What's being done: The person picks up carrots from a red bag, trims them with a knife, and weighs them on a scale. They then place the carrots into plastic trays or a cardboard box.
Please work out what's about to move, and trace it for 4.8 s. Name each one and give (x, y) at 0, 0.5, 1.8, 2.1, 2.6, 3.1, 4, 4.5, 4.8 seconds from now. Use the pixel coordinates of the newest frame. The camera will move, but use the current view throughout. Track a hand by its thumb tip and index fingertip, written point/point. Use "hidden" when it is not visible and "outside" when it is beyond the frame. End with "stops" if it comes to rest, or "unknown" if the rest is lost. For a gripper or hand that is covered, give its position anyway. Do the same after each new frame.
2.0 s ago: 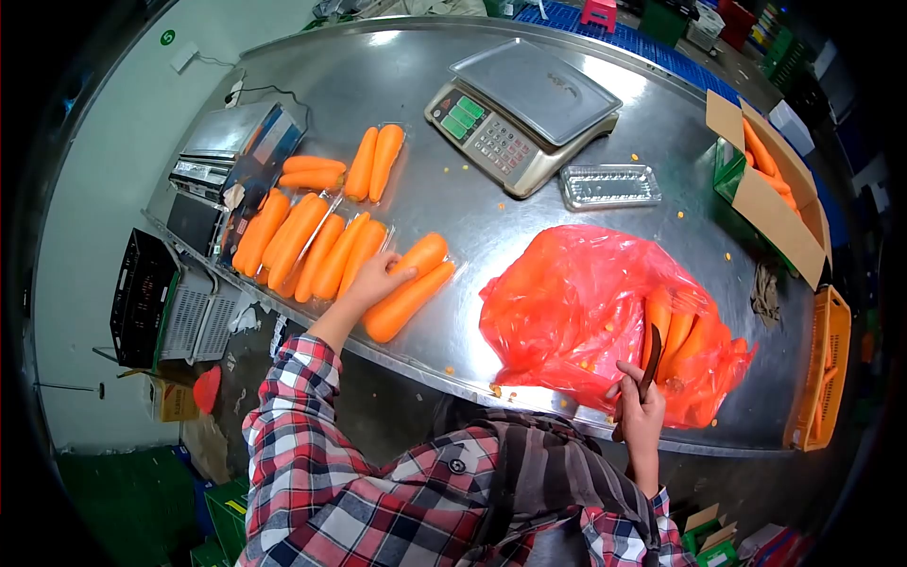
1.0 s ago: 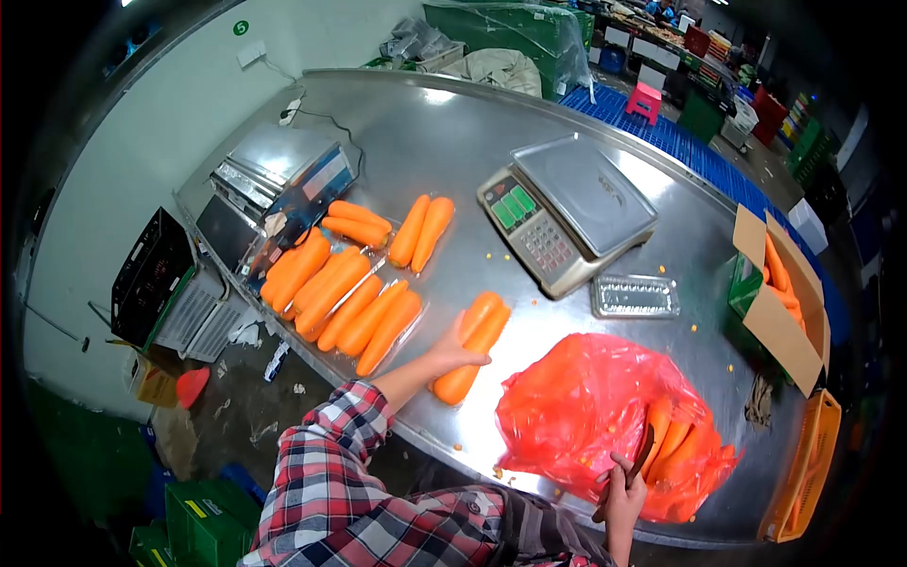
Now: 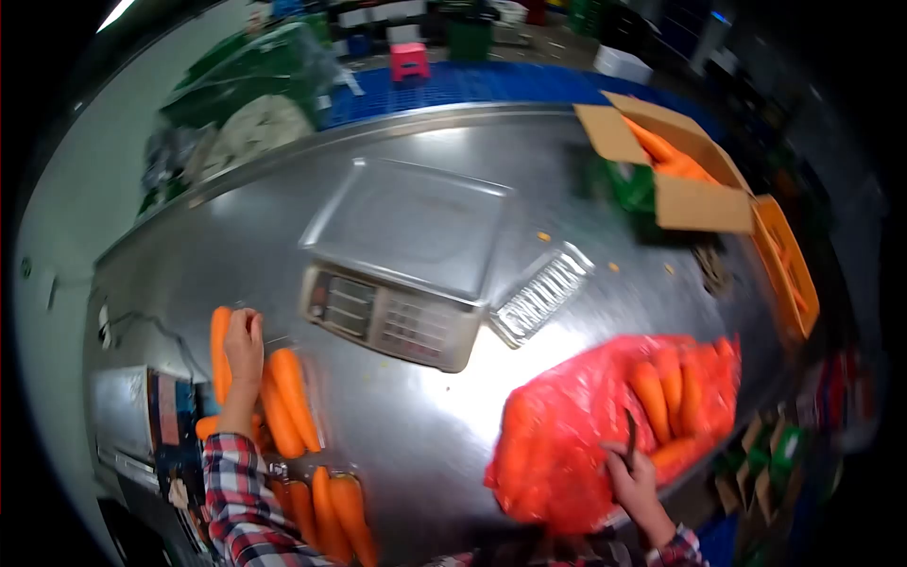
dark-bladed knife: (631, 442) (667, 486) (665, 476) (703, 478) (704, 468) (729, 472) (687, 454) (693, 480) (703, 465)
clear plastic tray: (541, 295) (539, 285) (439, 489) stops
orange carrot: (651, 398) (651, 398) (651, 398) (656, 406) (632, 424) (633, 434) (661, 505) (650, 481) (656, 489)
left hand: (257, 321)/(255, 312) (528, 334)/(528, 325) (583, 483)/(585, 464) (658, 410)/(663, 391) (648, 432)/(647, 419) (631, 454)/(636, 433) (662, 533)/(661, 501) (662, 485)/(659, 457) (654, 495)/(658, 468)
right hand: (610, 457)/(603, 448) (653, 496)/(647, 487) (671, 486)/(669, 478) (699, 495)/(696, 481) (695, 488)/(688, 481) (722, 479)/(707, 491) (687, 466)/(687, 447) (695, 485)/(715, 457) (690, 442)/(694, 417)

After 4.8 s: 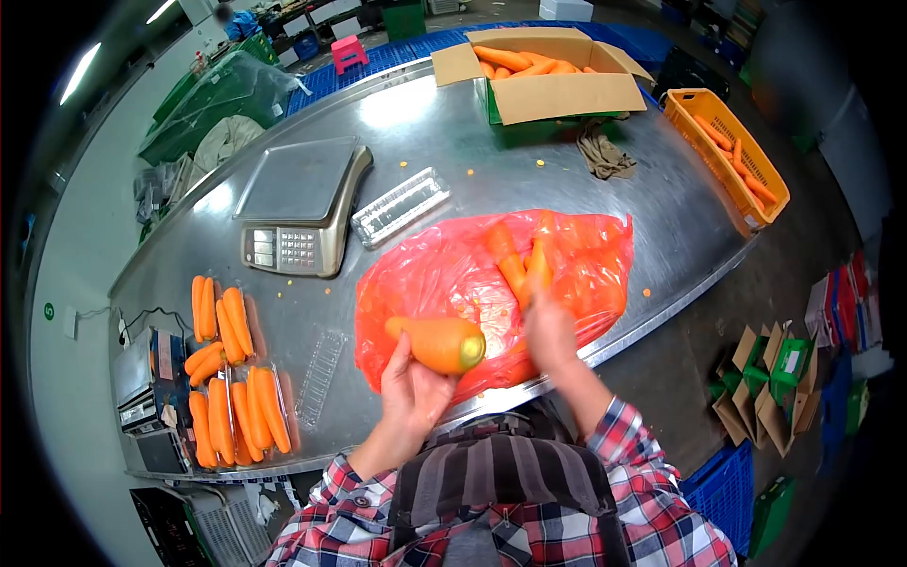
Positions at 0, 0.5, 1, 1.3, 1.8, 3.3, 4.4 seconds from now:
dark-bladed knife: (516, 326) (569, 317) (558, 315) (543, 310) (542, 315) (537, 330) (595, 340)
orange carrot: (437, 342) (341, 233) (308, 194) (304, 196) (311, 194) (299, 359) hidden
left hand: (399, 332)/(430, 316) (317, 221)/(344, 219) (310, 178)/(291, 190) (245, 162)/(245, 173) (329, 190)/(303, 194) (312, 363)/(294, 354) (507, 274)/(523, 255)
right hand: (535, 314)/(533, 285) (559, 331)/(554, 317) (545, 332)/(542, 320) (530, 328)/(528, 315) (531, 331)/(529, 318) (534, 333)/(525, 319) (589, 355)/(587, 342)

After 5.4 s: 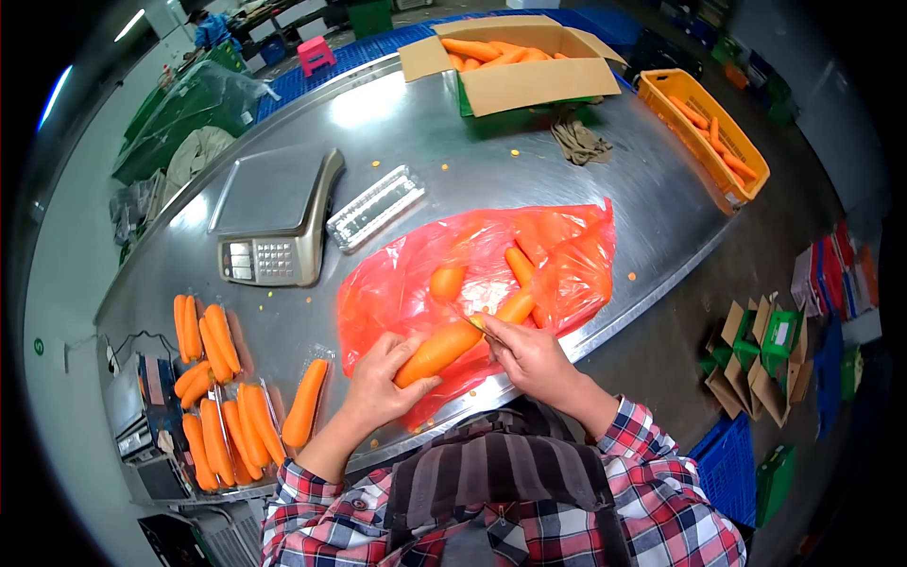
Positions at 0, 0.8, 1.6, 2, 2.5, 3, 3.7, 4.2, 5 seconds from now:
dark-bladed knife: (489, 330) (485, 318) (535, 270) (557, 313) (518, 304) (505, 297) (515, 324) (497, 338) (477, 340)
orange carrot: (305, 403) (305, 403) (305, 403) (305, 403) (305, 403) (305, 403) (305, 403) (305, 403) (323, 397)
orange carrot: (441, 350) (396, 326) (384, 326) (290, 225) (277, 204) (277, 207) (212, 243) (279, 376) (301, 386)
left hand: (436, 382)/(422, 337) (367, 317)/(383, 301) (340, 321)/(371, 302) (311, 226)/(279, 209) (274, 188)/(256, 189) (231, 184)/(217, 199) (204, 256)/(185, 236) (289, 356)/(278, 341) (336, 407)/(293, 373)
right hand: (492, 349)/(482, 316) (498, 337)/(486, 304) (536, 284)/(529, 267) (548, 331)/(541, 321) (508, 319)/(499, 308) (497, 314)/(487, 306) (504, 342)/(493, 333) (487, 360)/(474, 350) (468, 363)/(458, 353)

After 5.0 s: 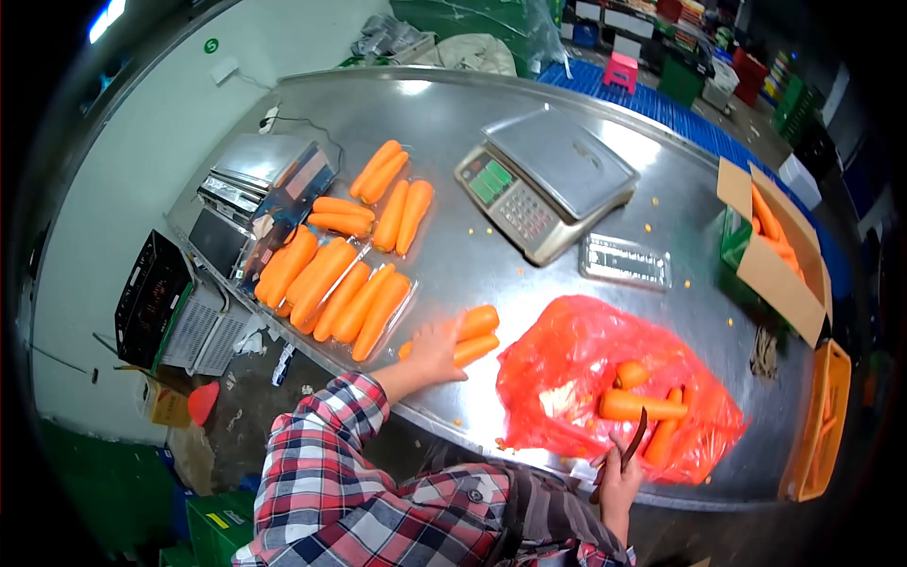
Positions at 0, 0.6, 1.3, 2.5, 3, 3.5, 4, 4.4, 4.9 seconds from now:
dark-bladed knife: (633, 441) (606, 404) (607, 423) (662, 449) (692, 475) (677, 470) (670, 447) (689, 455) (692, 423)
clear plastic tray: (453, 342) (411, 191) (364, 199) stops
clear plastic tray: hidden hidden (628, 249) (508, 277) (490, 321) stops
orange carrot: (462, 353) (416, 194) (368, 204) stops
orange carrot: (456, 329) (405, 175) (362, 190) stops
orange carrot: (641, 407) (641, 407) (641, 407) (641, 407) (652, 409) (635, 444) (646, 426) (610, 207) (588, 184)
left hand: (466, 371)/(461, 313) (416, 203)/(394, 155) (468, 196)/(474, 179) (468, 323)/(474, 313) (642, 426)/(657, 403) (623, 453)/(659, 428) (630, 442)/(656, 403) (605, 214)/(624, 207) (607, 218)/(623, 202)
right hand: (613, 450)/(611, 435) (588, 414)/(585, 402) (587, 434)/(588, 418) (642, 454)/(642, 440) (676, 472)/(675, 460) (666, 478)/(677, 459) (665, 458)/(672, 443) (674, 460)/(671, 452) (673, 434)/(670, 427)

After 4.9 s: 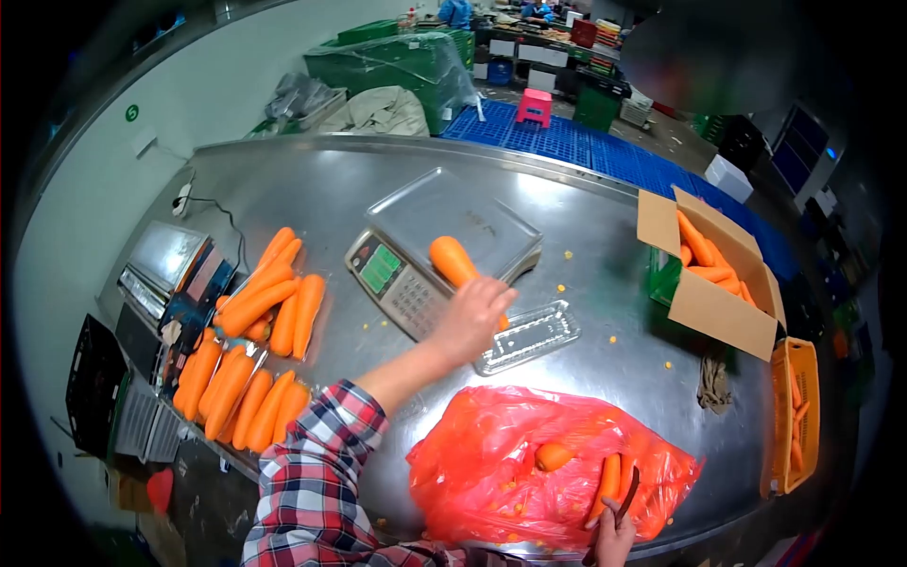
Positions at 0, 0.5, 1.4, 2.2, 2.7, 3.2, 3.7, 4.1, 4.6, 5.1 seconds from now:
dark-bladed knife: (628, 498) (635, 502) (616, 518) (637, 515) (683, 521) (617, 536) (596, 531) (606, 536) (624, 534) (637, 532)
orange carrot: (466, 279) (463, 278) (546, 264) (697, 278) (746, 284) stops
orange carrot: (556, 455) (556, 455) (556, 455) (556, 455) (575, 447) (519, 540) (522, 557) (581, 516) (571, 502) (495, 269)
left hand: (495, 311)/(513, 291) (505, 315)/(500, 302) (624, 257)/(606, 246) (570, 480)/(560, 479) (571, 467)/(580, 423) (481, 547)/(507, 522) outside/(511, 545) (565, 525)/(585, 500) (565, 506)/(576, 485) (497, 293)/(475, 270)
right hand: (606, 513)/(604, 504) (613, 516)/(614, 501) (602, 528)/(601, 517) (630, 524)/(648, 510) (665, 524)/(665, 522) (607, 544)/(607, 525) (593, 543)/(596, 525) (602, 542)/(616, 521) (608, 518)/(630, 496) (623, 542)/(624, 530)

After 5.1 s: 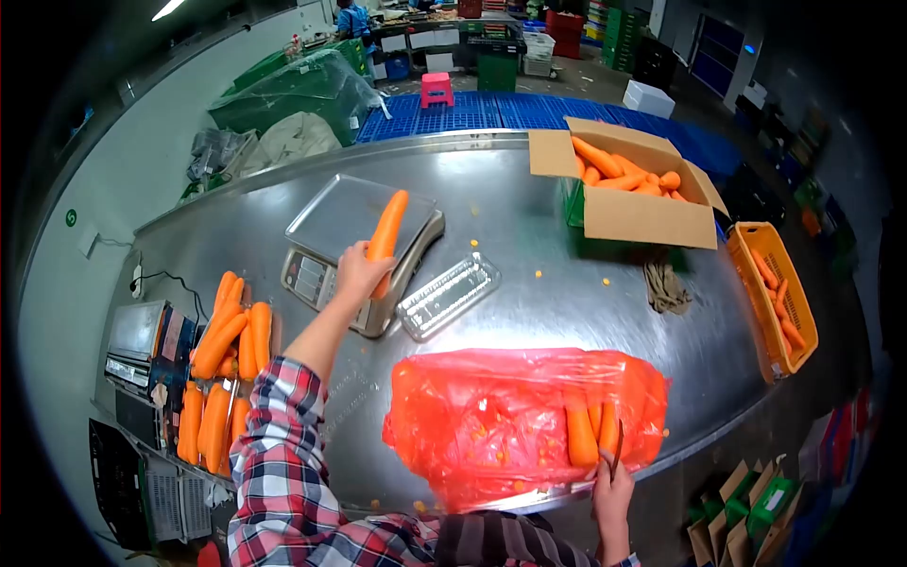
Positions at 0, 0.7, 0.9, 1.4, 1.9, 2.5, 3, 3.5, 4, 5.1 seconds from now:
dark-bladed knife: (616, 451) (601, 429) (607, 428) (601, 438) (628, 433) (616, 491) (606, 487) (575, 480) (540, 470) (579, 448)
orange carrot: (385, 242) (367, 245) (367, 245) (351, 290) (343, 437) (336, 448) stops
orange carrot: (580, 430) (580, 430) (580, 430) (580, 430) (580, 430) (582, 437) (551, 453) (498, 483) (480, 435) (517, 448)
left hand: (393, 261)/(373, 249) (291, 196)/(291, 206) (328, 201)/(317, 212) (349, 321)/(333, 297) (325, 454)/(317, 429) (573, 448)/(595, 438) (560, 485)/(565, 440) (508, 508)/(504, 468) (458, 429)/(475, 415) (495, 443)/(516, 443)
right hand: (604, 464)/(601, 452) (589, 439)/(583, 429) (592, 439)/(587, 430) (584, 450)/(577, 440) (608, 448)/(608, 435) (601, 499)/(603, 498) (599, 493)/(610, 470) (583, 466)/(583, 444) (554, 486)/(557, 459) (552, 472)/(558, 453)

